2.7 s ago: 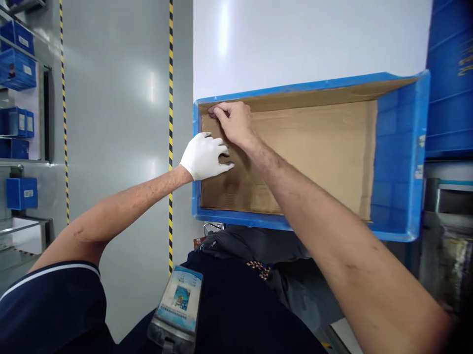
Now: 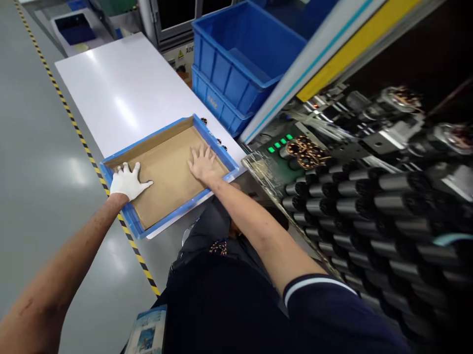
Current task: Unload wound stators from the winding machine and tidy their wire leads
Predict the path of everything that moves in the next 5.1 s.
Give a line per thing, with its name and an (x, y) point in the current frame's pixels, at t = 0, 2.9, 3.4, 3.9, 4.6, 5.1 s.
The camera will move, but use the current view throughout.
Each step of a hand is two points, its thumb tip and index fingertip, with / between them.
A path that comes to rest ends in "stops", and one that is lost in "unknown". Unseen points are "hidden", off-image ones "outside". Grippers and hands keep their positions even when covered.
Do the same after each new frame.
brown cardboard liner: (169, 173) (284, 198) stops
right hand: (186, 164)/(190, 150) outside outside outside (461, 118)/outside unknown

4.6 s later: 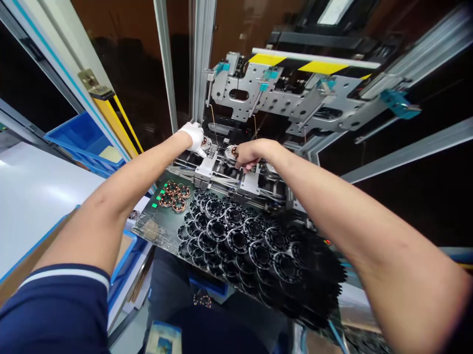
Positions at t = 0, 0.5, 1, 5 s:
left hand: (205, 159)/(200, 143) (202, 162)/(199, 143) (205, 151)/(201, 140) (160, 220)/(158, 213)

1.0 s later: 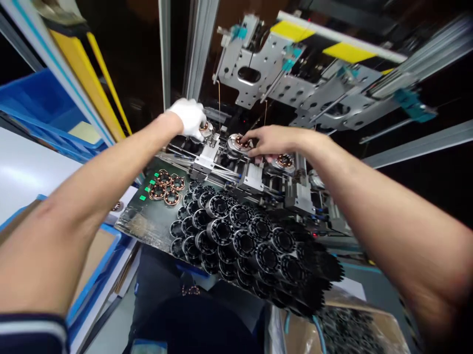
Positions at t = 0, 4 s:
left hand: (205, 138)/(201, 124) (150, 215)/(147, 206)
right hand: (242, 148)/(243, 139) (213, 101)/(225, 103)

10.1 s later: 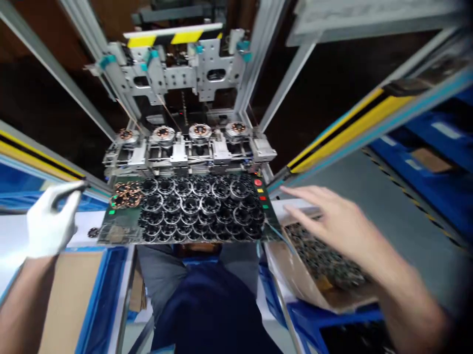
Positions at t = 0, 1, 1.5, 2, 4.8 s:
copper-wound stator: (127, 134) hidden hidden (108, 216) hidden
copper-wound stator: (200, 130) (200, 130) (200, 130) (200, 130) (108, 242)
copper-wound stator: (236, 128) (236, 128) (236, 128) hidden (115, 264)

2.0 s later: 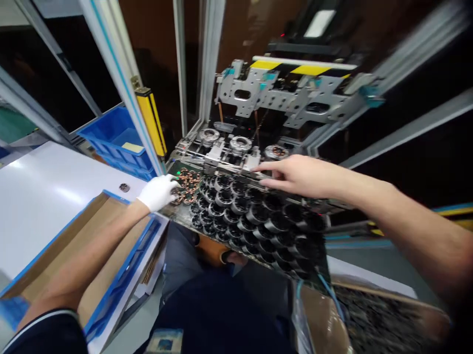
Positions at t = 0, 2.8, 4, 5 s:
copper-wound stator: (276, 151) (163, 209) hidden hidden
copper-wound stator: hidden (176, 228) hidden (166, 200)
unwound steel stator core: hidden hidden (218, 192) (216, 157)
unwound steel stator core: hidden hidden (263, 206) (268, 144)
left hand: (178, 196)/(179, 189) (165, 218)/(160, 212) (230, 198)/(219, 193) unknown
right hand: (257, 182)/(248, 173) (170, 240)/(177, 233) (258, 212)/(259, 208) (257, 154)/(264, 138)

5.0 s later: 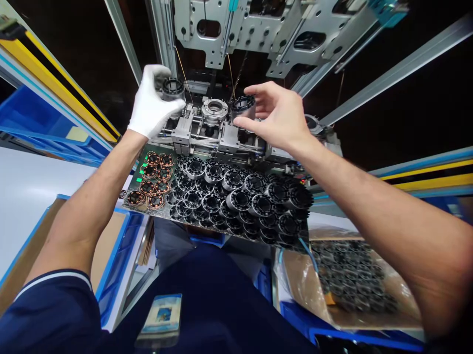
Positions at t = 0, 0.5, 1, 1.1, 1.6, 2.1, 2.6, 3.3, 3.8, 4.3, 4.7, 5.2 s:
unwound steel stator core: (179, 136) (178, 119) hidden hidden (203, 253) (175, 73) (169, 90) (173, 93) hidden hidden hidden (174, 112)
unwound steel stator core: (245, 107) (234, 127) (292, 177) (313, 200) (291, 228) (250, 86) (218, 98) (217, 100) (210, 111) stops
right hand: (231, 124)/(239, 99) (221, 140)/(235, 118) (283, 243)/(319, 157) (294, 283)/(343, 158) (275, 313)/(315, 223) (231, 125)/(245, 72) (212, 116)/(215, 95) (214, 112)/(215, 95) (189, 129)/(200, 112) (201, 127)/(202, 101) (196, 127)/(197, 105) (270, 228)/(277, 221)

